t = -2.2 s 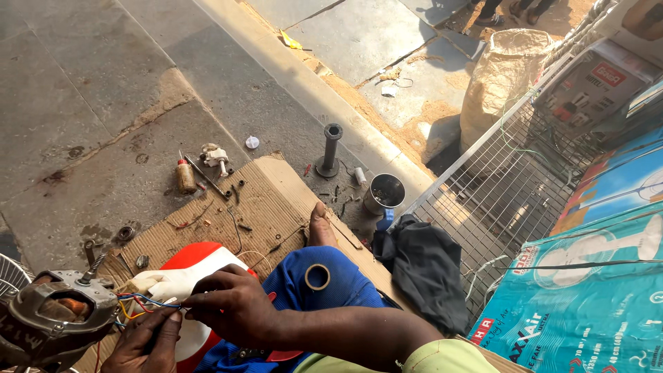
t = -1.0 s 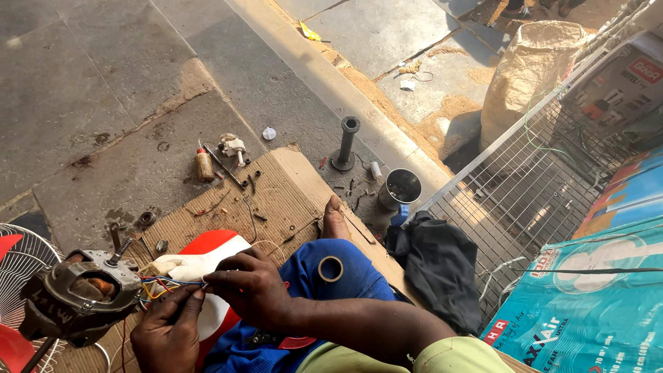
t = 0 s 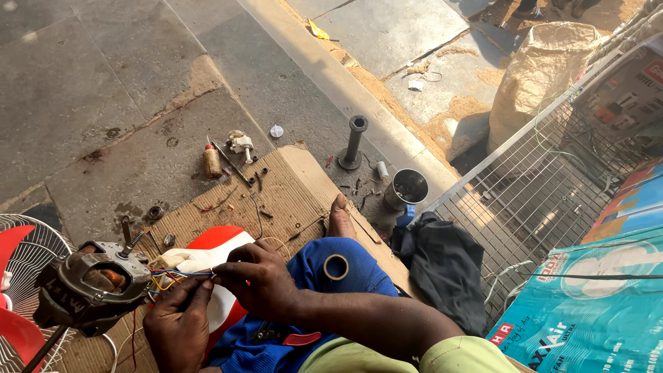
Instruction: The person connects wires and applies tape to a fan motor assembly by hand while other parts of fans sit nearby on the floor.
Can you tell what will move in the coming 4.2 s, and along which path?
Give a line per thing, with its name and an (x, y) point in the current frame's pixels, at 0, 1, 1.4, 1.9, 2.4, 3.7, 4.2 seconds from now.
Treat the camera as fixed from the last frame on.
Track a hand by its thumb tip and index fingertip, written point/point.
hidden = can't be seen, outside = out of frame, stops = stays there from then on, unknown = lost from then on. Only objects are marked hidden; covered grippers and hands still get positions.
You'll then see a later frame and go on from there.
fan motor with wires: (95, 287) (100, 285) (105, 283) (101, 289) (126, 275) (106, 287) (95, 292)
left hand: (208, 282)/(203, 273) (209, 279)/(207, 270) (212, 274)/(209, 265) (212, 278)/(209, 270) (228, 269)/(227, 261) (216, 275)/(216, 268) (212, 274)/(207, 264)
right hand: (220, 282)/(219, 272) (222, 267)/(223, 269) (231, 276)/(230, 255) (225, 271)/(226, 266) (250, 262)/(243, 246) (233, 268)/(231, 263) (227, 277)/(225, 264)

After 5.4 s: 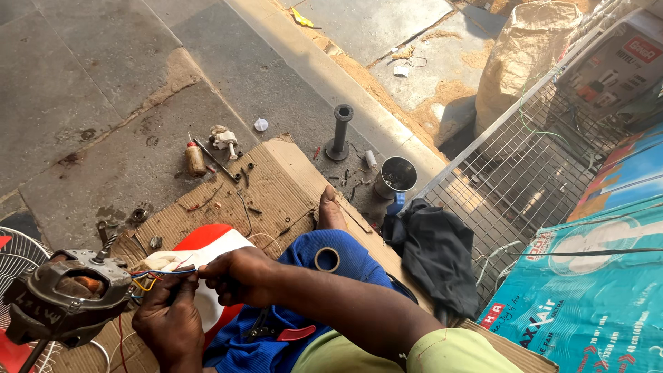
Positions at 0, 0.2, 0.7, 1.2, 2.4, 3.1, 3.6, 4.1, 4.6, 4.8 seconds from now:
fan motor with wires: (70, 296) (71, 295) (70, 300) (72, 298) (112, 275) (118, 269) (98, 282) (102, 277) (76, 297) (58, 303)
left hand: (191, 275)/(186, 265) (193, 274)/(188, 265) (193, 276)/(187, 267) (199, 282)/(191, 274) (207, 287)/(202, 279) (208, 286)/(204, 274) (149, 298)/(146, 294) (148, 278)/(148, 269) (190, 307)/(182, 301) (182, 309)/(173, 302)
right hand: (203, 271)/(206, 272) (209, 281)/(212, 263) (205, 272)/(207, 272) (206, 264)/(200, 273) (220, 255)/(217, 266) (208, 268)/(207, 268) (175, 304)/(173, 304) (171, 302)/(172, 296) (272, 255)/(274, 247) (331, 258)/(329, 247)

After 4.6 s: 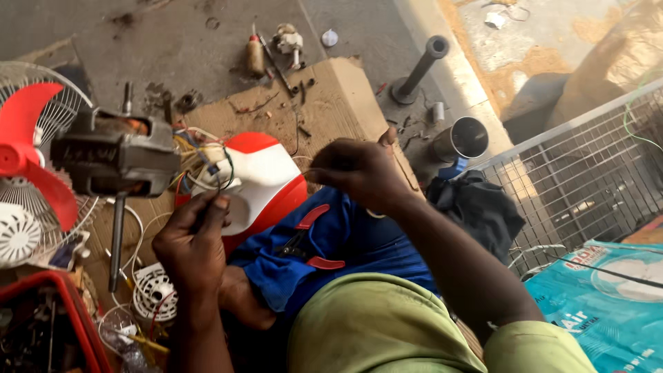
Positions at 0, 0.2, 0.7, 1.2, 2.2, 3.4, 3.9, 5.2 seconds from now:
fan motor with wires: (116, 154) (99, 154) (122, 145) (147, 132) (155, 129) (153, 129) (151, 129) (150, 135)
green tape roll: (376, 211) (363, 203) (312, 185) (232, 188) (217, 192) (220, 192) (200, 212) (225, 191)
left hand: (222, 202)/(215, 193) (216, 202)/(208, 191) (216, 199)/(211, 185) (223, 193)/(216, 172) (219, 189)/(224, 183) (218, 189)/(221, 179) (216, 195)/(216, 184) (218, 198)/(214, 192)
right hand: (317, 179)/(319, 171) (372, 201)/(372, 190) (334, 200)/(329, 180) (253, 188)/(246, 175) (248, 191)/(230, 176) (246, 191)/(233, 175) (228, 204)/(216, 182) (247, 200)/(236, 183)

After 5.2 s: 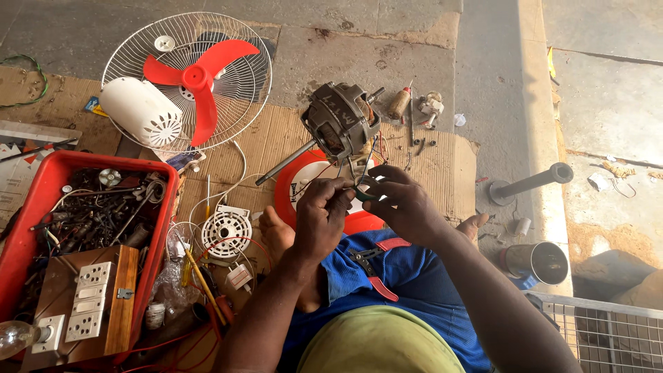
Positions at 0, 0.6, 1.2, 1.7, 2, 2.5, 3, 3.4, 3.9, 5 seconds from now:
fan motor with wires: (341, 121) (340, 120) (341, 121) (341, 120) (339, 120) (340, 119) (338, 120) (341, 123) (326, 129) (329, 131)
green tape roll: (366, 190) (357, 194) (356, 179) (359, 197) (358, 198) (358, 202) (352, 205) (351, 178) (352, 191) (352, 196)
left hand: (352, 191)/(350, 186) (342, 190)/(346, 187) (340, 183)/(349, 191) (346, 193)/(345, 190) (344, 192)/(342, 188) (343, 193)/(343, 191) (339, 194)/(342, 187) (340, 189)/(347, 193) (336, 197)/(328, 190) (331, 201)/(336, 196)
right hand: (367, 206)/(364, 189) (372, 194)/(367, 175) (363, 207)/(364, 182) (362, 209)/(366, 201) (363, 214)/(369, 204) (365, 221)/(365, 208) (364, 209)/(365, 193) (375, 165)/(371, 160) (350, 215)/(353, 204) (365, 187)/(360, 170)

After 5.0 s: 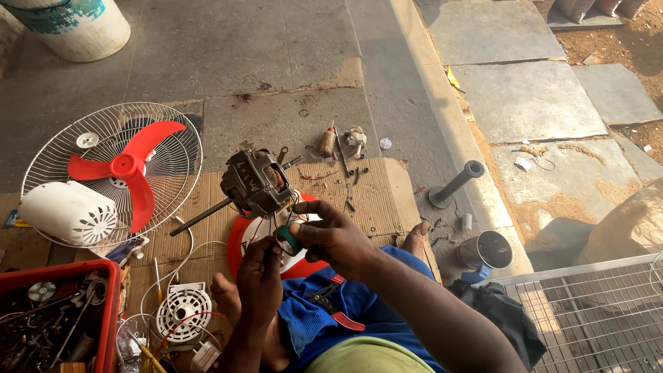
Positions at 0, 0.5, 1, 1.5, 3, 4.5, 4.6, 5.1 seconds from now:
green tape roll: (288, 238) (286, 227) (298, 235) (293, 244) (301, 241) (296, 239) (291, 226) (298, 228)
left hand: (277, 247)/(281, 241) (274, 237)/(290, 247) (283, 245)/(283, 241) (281, 244)/(284, 238) (290, 239)/(290, 233) (292, 243)/(294, 235) (291, 250)/(295, 241) (284, 237)/(293, 243)
right hand: (295, 227)/(291, 212) (306, 242)/(300, 224) (302, 255)/(298, 243) (293, 248)/(294, 212) (305, 251)/(306, 226) (304, 233)/(306, 211) (307, 216)/(306, 203) (307, 250)/(301, 233)

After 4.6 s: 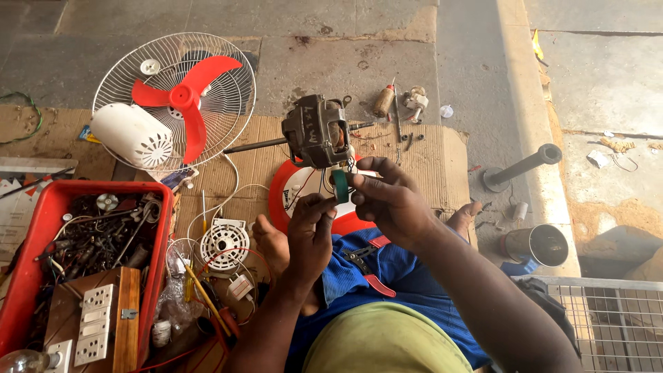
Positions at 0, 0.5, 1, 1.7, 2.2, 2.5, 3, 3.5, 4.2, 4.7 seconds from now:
fan motor with wires: (318, 132) (316, 132) (318, 130) (312, 133) (293, 139) (286, 148) (286, 148) (298, 152) (319, 148) (319, 146)
green tape roll: (340, 185) (343, 189) (356, 201) (352, 204) (308, 187) (318, 193) (320, 194) (324, 222) (340, 226) (342, 224)
left hand: (332, 210)/(338, 202) (327, 195)/(334, 203) (334, 204)/(336, 199) (332, 201)/(335, 197) (308, 211)/(313, 203) (304, 204)/(308, 216) (300, 205)/(301, 214) (297, 216)/(298, 212) (320, 212)/(327, 206) (338, 212)/(339, 207)
right hand: (359, 178)/(359, 164) (347, 213)/(344, 195) (358, 223)/(355, 200) (353, 227)/(349, 205) (315, 203)/(314, 188) (323, 216)/(317, 201) (323, 226)/(312, 199) (329, 217)/(317, 207) (343, 212)/(337, 208) (344, 207)/(338, 205)

